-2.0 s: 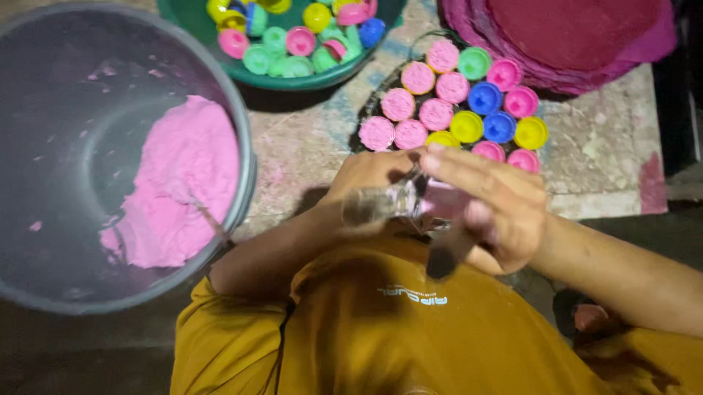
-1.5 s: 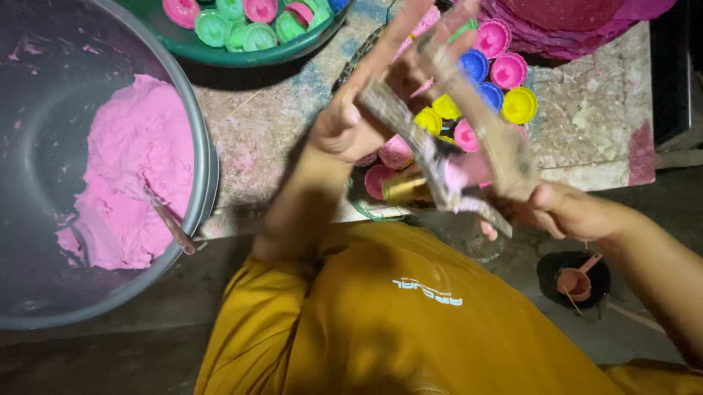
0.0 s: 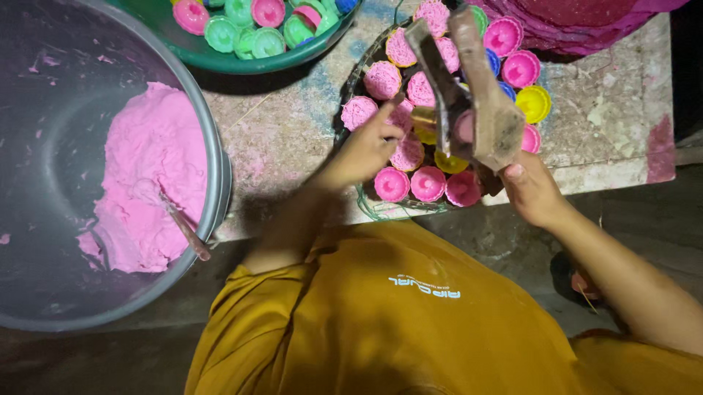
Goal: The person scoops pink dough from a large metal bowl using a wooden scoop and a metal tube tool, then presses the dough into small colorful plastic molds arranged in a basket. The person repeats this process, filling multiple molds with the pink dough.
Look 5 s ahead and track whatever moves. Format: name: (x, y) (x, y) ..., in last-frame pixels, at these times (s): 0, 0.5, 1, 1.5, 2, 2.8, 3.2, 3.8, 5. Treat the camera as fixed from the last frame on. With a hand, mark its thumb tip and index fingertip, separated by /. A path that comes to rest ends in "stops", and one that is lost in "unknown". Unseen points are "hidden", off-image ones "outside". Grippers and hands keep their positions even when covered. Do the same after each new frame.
wooden dough press with brass tube: (470, 121) (603, 154) (638, 164) (477, 127) (397, 100) (389, 106) (385, 97) (394, 86) (418, 147)
woven basket of molds: (439, 110) (445, 101) (452, 113) (450, 120) stops
left hand: (395, 138)/(400, 92) (351, 168)/(332, 132) (353, 116)/(360, 74) (342, 63)/(361, 26) (281, 24)/(301, 37) (290, 26)/(305, 39) (291, 9)/(304, 27) outside/(315, 5) (326, 68)/(343, 94)
right hand: (515, 166)/(484, 164) (590, 224)/(541, 166) (618, 231)/(567, 171) (525, 171)/(467, 166) (447, 114)/(457, 150) (427, 120)/(440, 151) (419, 117)/(425, 137) (431, 104)/(436, 126) (458, 156)/(462, 184)

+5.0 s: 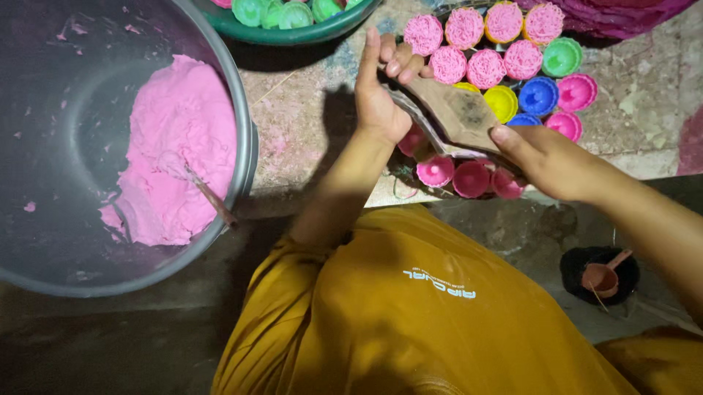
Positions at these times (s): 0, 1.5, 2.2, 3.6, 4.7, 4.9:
wooden dough press with brass tube: (456, 121) (524, 113) (574, 140) (420, 253) (44, 243) (73, 197)
left hand: (367, 35)/(382, 63) (402, 137)/(421, 113) (403, 166)/(423, 139) (478, 256)/(503, 232) (96, 290)/(107, 273) (111, 240)/(111, 232)
right hand: (497, 131)/(495, 162) (552, 160)/(510, 163) (588, 197)/(542, 175) (521, 247)/(526, 195) (71, 136)/outside (179, 188)/(189, 138)

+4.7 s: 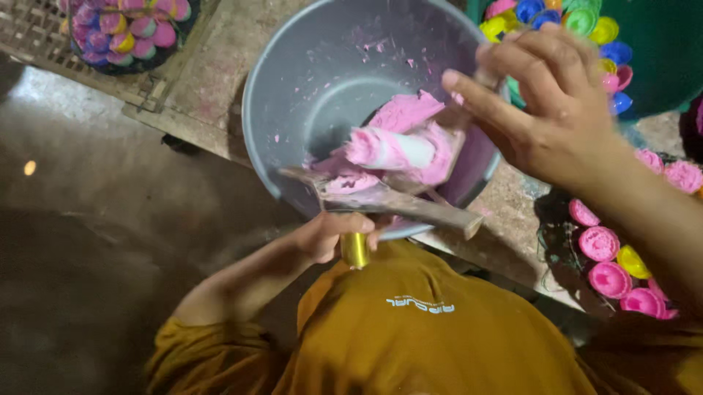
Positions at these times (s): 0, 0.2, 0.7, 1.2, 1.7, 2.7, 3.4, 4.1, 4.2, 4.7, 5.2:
wooden dough press with brass tube: (390, 176) (348, 154) (355, 139) (380, 136) (358, 103) (330, 100) (305, 71) (366, 105) (367, 125) (367, 120) (335, 92)
dough-covered spatula: (439, 201) (439, 201) (443, 174) (497, 175) (445, 185) (372, 147) (394, 130) (391, 127) (459, 163) (472, 163) (357, 115)
left hand: (367, 227)/(381, 220) (346, 197)/(349, 191) (353, 182)/(353, 163) (372, 185)/(373, 161) (360, 146)/(359, 142) (356, 125)/(325, 82) (328, 96)/(312, 61) (369, 143)/(354, 84) (368, 156)/(370, 96) (371, 152)/(380, 100) (345, 124)/(328, 73)
right hand: (484, 120)/(474, 94) (420, 186)/(446, 155) (470, 183)/(455, 179) (510, 201)/(510, 181) (467, 202)/(459, 181) (392, 166)/(383, 176) (409, 150)/(399, 128) (410, 154)/(399, 134) (380, 163)/(376, 142) (395, 166)/(395, 150) (380, 152)/(370, 117)

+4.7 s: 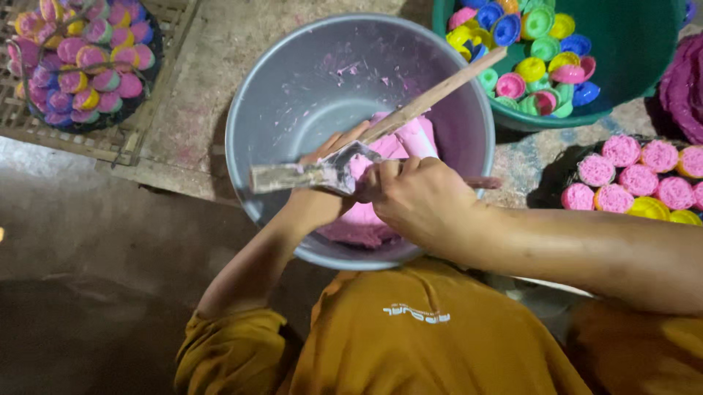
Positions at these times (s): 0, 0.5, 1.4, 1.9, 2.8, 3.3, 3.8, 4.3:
wooden dough press with brass tube: (362, 151) (326, 129) (373, 143) outside outside (701, 224) stops
dough-covered spatula: (475, 182) (354, 151) (393, 185) (410, 199) stops
left hand: (370, 181)/(372, 131) (340, 158)/(317, 112) (371, 199)/(386, 197) (648, 322)/(631, 285) outside (650, 131)/(668, 137) (639, 140)/(657, 146) (656, 131)/(674, 138)
right hand: (399, 195)/(396, 179) (384, 185)/(368, 152) (472, 179)/(484, 117) outside outside outside/(698, 296) outside/(698, 308) outside

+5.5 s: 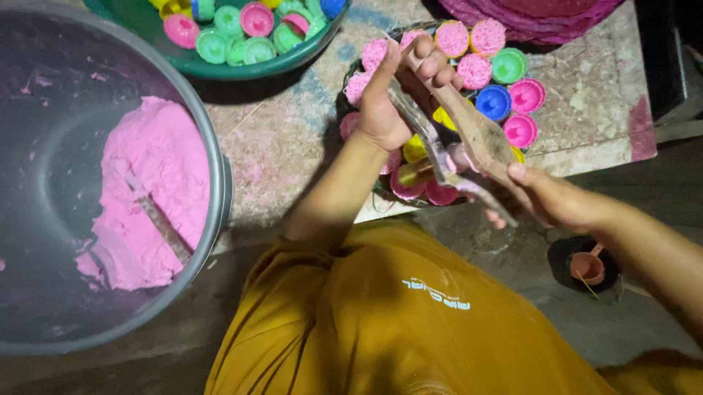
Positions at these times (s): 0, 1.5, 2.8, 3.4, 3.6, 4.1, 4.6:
wooden dough press with brass tube: (461, 148) (466, 124) (586, 151) (603, 93) (588, 84) (587, 116) (538, 128)
woven basket of molds: (442, 112) (442, 112) (436, 123) (435, 82) (429, 76) stops
yellow plastic mold: (432, 112) (432, 112) (432, 112) (432, 112) (432, 112) (432, 112) (420, 67)
left hand: (387, 44)/(426, 52) (401, 38)/(406, 58) (316, 146)/(340, 134) (309, 90)/(344, 80) (313, 92)/(345, 77) (343, 115)/(333, 94) (398, 79)/(407, 70)
right hand: (512, 163)/(476, 187) (496, 145)/(498, 174) (526, 156)/(527, 150) (538, 100)/(538, 89) (523, 92)/(529, 87) (537, 139)/(563, 138) (509, 161)/(545, 161)

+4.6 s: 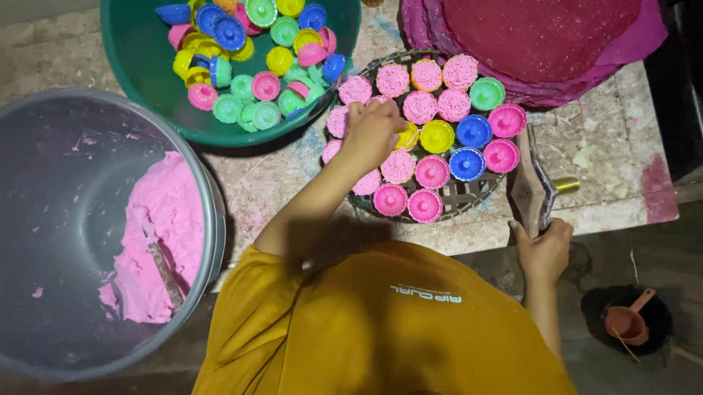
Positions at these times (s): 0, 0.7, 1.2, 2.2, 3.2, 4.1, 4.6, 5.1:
wooden dough press with brass tube: (535, 189) (535, 193) (535, 193) (535, 193) (535, 193) (535, 193) (535, 193) (657, 189)
yellow plastic mold: (405, 136) (406, 129) (325, 150) (407, 119) (395, 138) stops
left hand: (395, 139)/(403, 130) (403, 137)/(406, 124) (322, 168)/(304, 143) (348, 207)/(351, 189) (341, 200)/(343, 185) (312, 212)/(313, 204) (301, 212)/(304, 200) (347, 254)/(352, 226)
right hand: (510, 217)/(549, 219) (423, 126)/(417, 127) (352, 183)/(344, 142) (416, 124)/(411, 106) (399, 138)/(401, 131) (280, 95)/(285, 93) (491, 144)/(522, 119) (612, 255)/(628, 243)

